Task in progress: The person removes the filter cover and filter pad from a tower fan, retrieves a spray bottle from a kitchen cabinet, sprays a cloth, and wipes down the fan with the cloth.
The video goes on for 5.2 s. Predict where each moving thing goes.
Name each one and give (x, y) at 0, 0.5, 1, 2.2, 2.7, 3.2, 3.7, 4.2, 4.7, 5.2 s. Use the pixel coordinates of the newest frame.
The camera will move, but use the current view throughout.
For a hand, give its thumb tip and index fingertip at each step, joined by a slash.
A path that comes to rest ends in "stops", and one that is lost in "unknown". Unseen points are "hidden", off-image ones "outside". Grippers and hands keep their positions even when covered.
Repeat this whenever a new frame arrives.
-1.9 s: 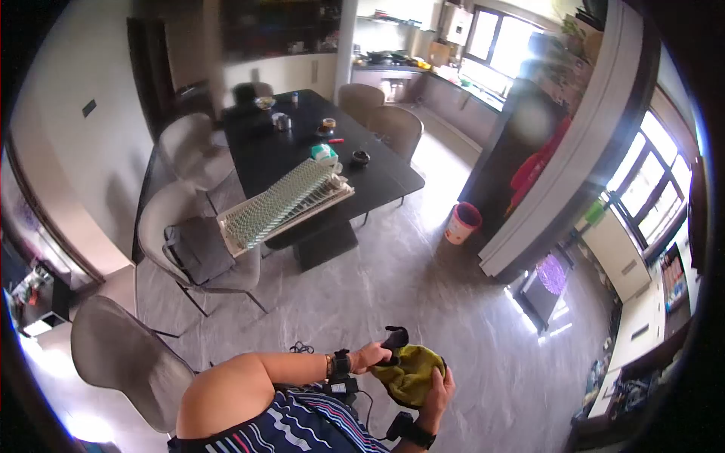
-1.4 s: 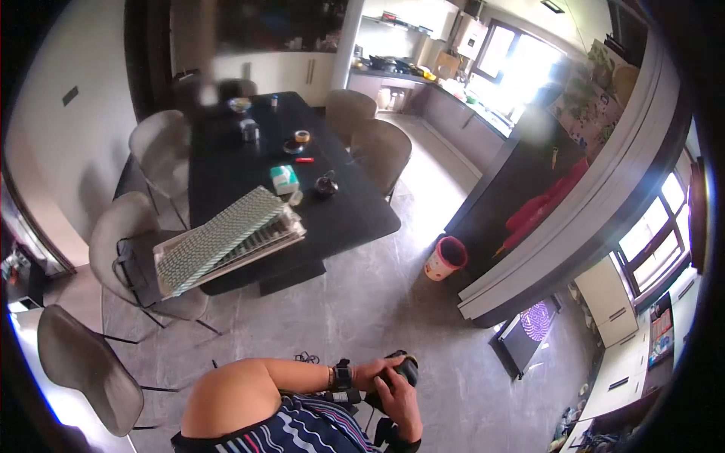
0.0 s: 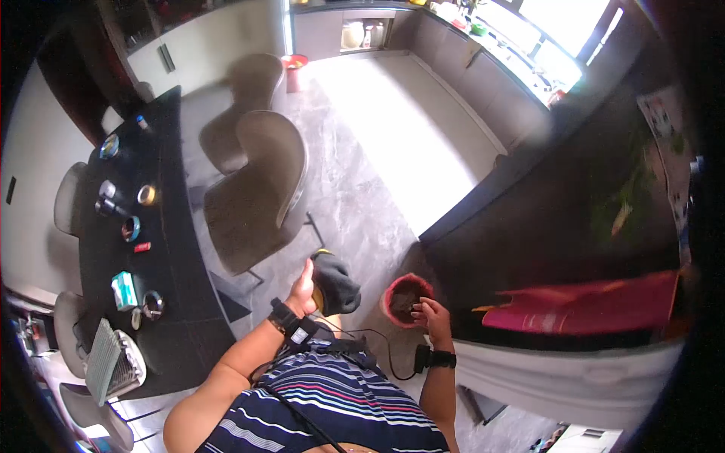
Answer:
gray and yellow cloth: (334, 283) (368, 165) (350, 111) (377, 34) (371, 22) (376, 25) (399, 30) (404, 33) (401, 28) (407, 45)
white spray bottle with red nozzle: (367, 37) (367, 37) (367, 37) (367, 37) (367, 37) (367, 37) (367, 37) (367, 39) (373, 36) (397, 16)
left hand: (306, 254)/(335, 260) (346, 145)/(368, 150) (328, 98)/(339, 102) (364, 27)/(371, 33) (359, 19)/(364, 21) (368, 24)/(369, 26) (395, 31)/(396, 33) (401, 35)/(402, 36) (398, 26)/(398, 30) (406, 42)/(405, 48)
right hand: (424, 300)/(420, 294) (441, 222)/(437, 221) (433, 91)/(428, 94) (433, 44)/(433, 45) (398, 34)/(397, 36) (379, 28)/(379, 29) (371, 41)/(370, 41) (367, 37)/(367, 39) (374, 37)/(373, 37) (389, 16)/(393, 16)

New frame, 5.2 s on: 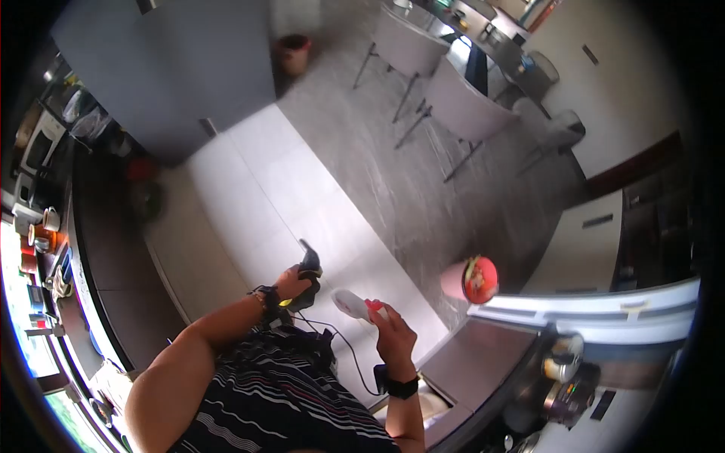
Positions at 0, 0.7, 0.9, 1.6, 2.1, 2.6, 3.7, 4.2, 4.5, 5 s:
gray and yellow cloth: (306, 280) (311, 127) (313, 95) (315, 28) outside outside outside outside outside outside
white spray bottle with red nozzle: (360, 308) (330, 104) (337, 72) outside outside outside outside outside outside outside
left hand: (310, 281)/(309, 272) (302, 125)/(320, 127) (311, 96)/(324, 98) (315, 24)/(317, 29) outside outside outside outside outside outside
right hand: (383, 320)/(372, 307) (355, 70)/(358, 45) (359, 41)/(358, 26) outside outside outside outside outside outside outside

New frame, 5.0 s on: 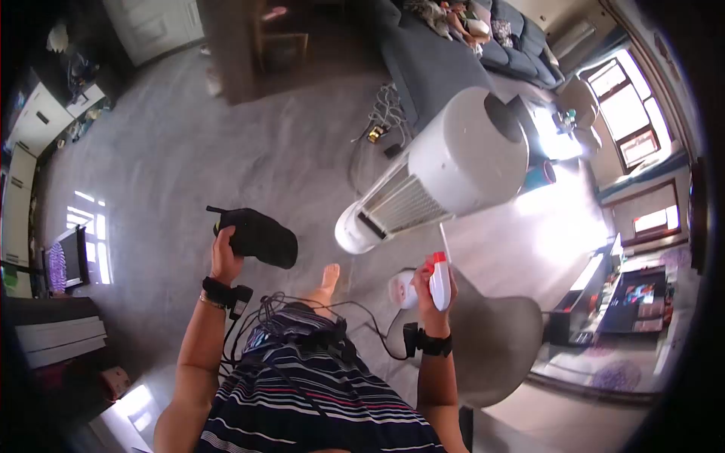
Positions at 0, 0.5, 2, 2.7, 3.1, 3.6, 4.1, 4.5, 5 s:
gray and yellow cloth: (258, 237) (348, 178) (389, 308) (399, 304) (396, 305) (397, 308) (390, 314) (384, 310) (398, 307)
white spray bottle with red nozzle: (421, 284) (415, 231) (431, 274) (431, 283) (427, 284) (413, 274) (436, 278) (439, 275) (450, 283)
left hand: (235, 227)/(243, 221) (329, 185)/(326, 176) (387, 313)/(382, 302) (396, 309)/(392, 298) (393, 311)/(389, 300) (395, 314)/(391, 305) (388, 319)/(382, 309) (382, 315)/(376, 304) (395, 312)/(391, 301)
right hand: (419, 272)/(426, 259) (403, 237)/(404, 217) (431, 254)/(431, 248) (427, 264)/(426, 258) (419, 266)/(418, 258) (400, 253)/(401, 248) (442, 259)/(440, 250) (453, 254)/(451, 244) (456, 264)/(453, 258)

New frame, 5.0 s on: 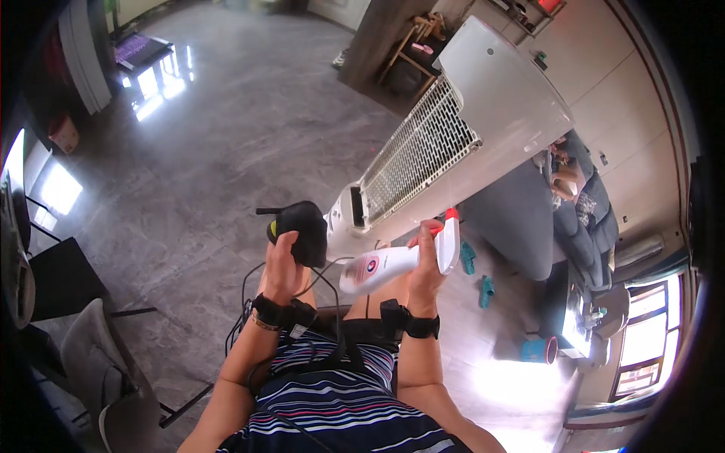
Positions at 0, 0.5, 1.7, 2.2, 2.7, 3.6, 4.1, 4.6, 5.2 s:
gray and yellow cloth: (301, 231) (297, 228) (304, 220) (299, 216) (269, 190) (286, 184) (192, 197) hidden hidden
white spray bottle with red nozzle: (397, 260) (369, 264) (353, 283) (357, 265) (324, 238) (368, 140) (209, 159) hidden hidden
left hand: (293, 230)/(303, 213) (291, 225)/(298, 215) (297, 218)/(303, 211) (290, 218)/(295, 208) (259, 192)/(264, 182) (290, 205)/(290, 198) (233, 186)/(202, 172) unknown
right hand: (426, 227)/(427, 220) (385, 216)/(389, 211) (368, 233)/(372, 235) (366, 227)/(376, 223) (315, 226)/(324, 221) (405, 116)/(419, 99) (155, 180)/(169, 105) (269, 204)/(265, 177) (297, 219)/(296, 209)

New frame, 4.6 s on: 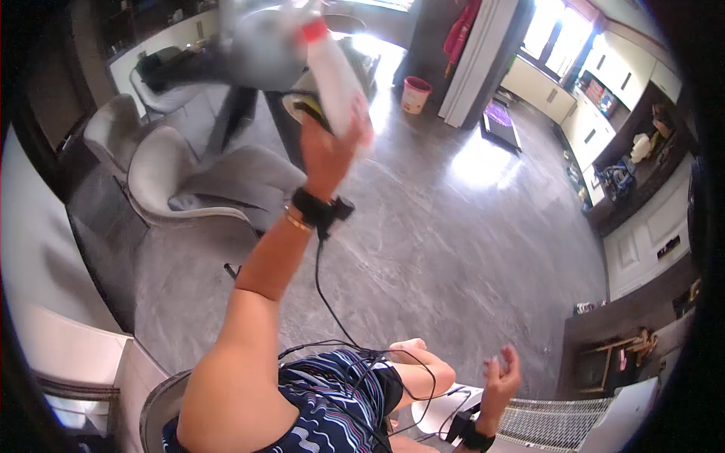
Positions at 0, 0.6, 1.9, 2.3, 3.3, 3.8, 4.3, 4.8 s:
gray and yellow cloth: (310, 111) (239, 56) (254, 56) (268, 66) (316, 190) (539, 431) (560, 428) (551, 436)
white spray bottle with red nozzle: (335, 82) (250, 39) (267, 51) (288, 51) hidden hidden hidden hidden
left hand: (362, 110)/(347, 98) (267, 49)/(248, 43) (277, 60)/(253, 56) (284, 65)/(266, 66) (405, 104)/(398, 67) (558, 420)/(550, 427) outside/(570, 449) (556, 449)/(571, 445)
right hand: (494, 358)/(509, 343) (467, 372)/(472, 366) (450, 369)/(453, 367) (449, 375)/(452, 372) outside/(415, 442) unknown

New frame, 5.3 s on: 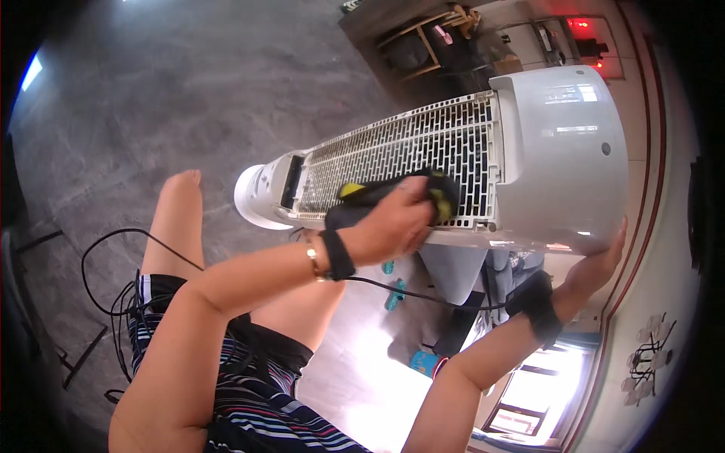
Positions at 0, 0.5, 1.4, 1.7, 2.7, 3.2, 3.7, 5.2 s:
gray and yellow cloth: (394, 199) (403, 200) (358, 201) (362, 195) (343, 205) (333, 210) (328, 213) (328, 203)
left hand: (431, 209)/(436, 207) (427, 230)/(434, 222) (397, 213)/(411, 201) (405, 207)/(422, 196) (372, 213)/(381, 195) (359, 223)/(370, 215) (359, 223)/(372, 213) (335, 191)/(347, 184)
right hand: (622, 225)/(610, 203) (621, 225)/(617, 203) (618, 232)/(619, 211) (621, 231)/(619, 210) (623, 229)/(620, 209) (625, 231)/(623, 213) (626, 231)/(622, 213) (628, 233)/(624, 219)

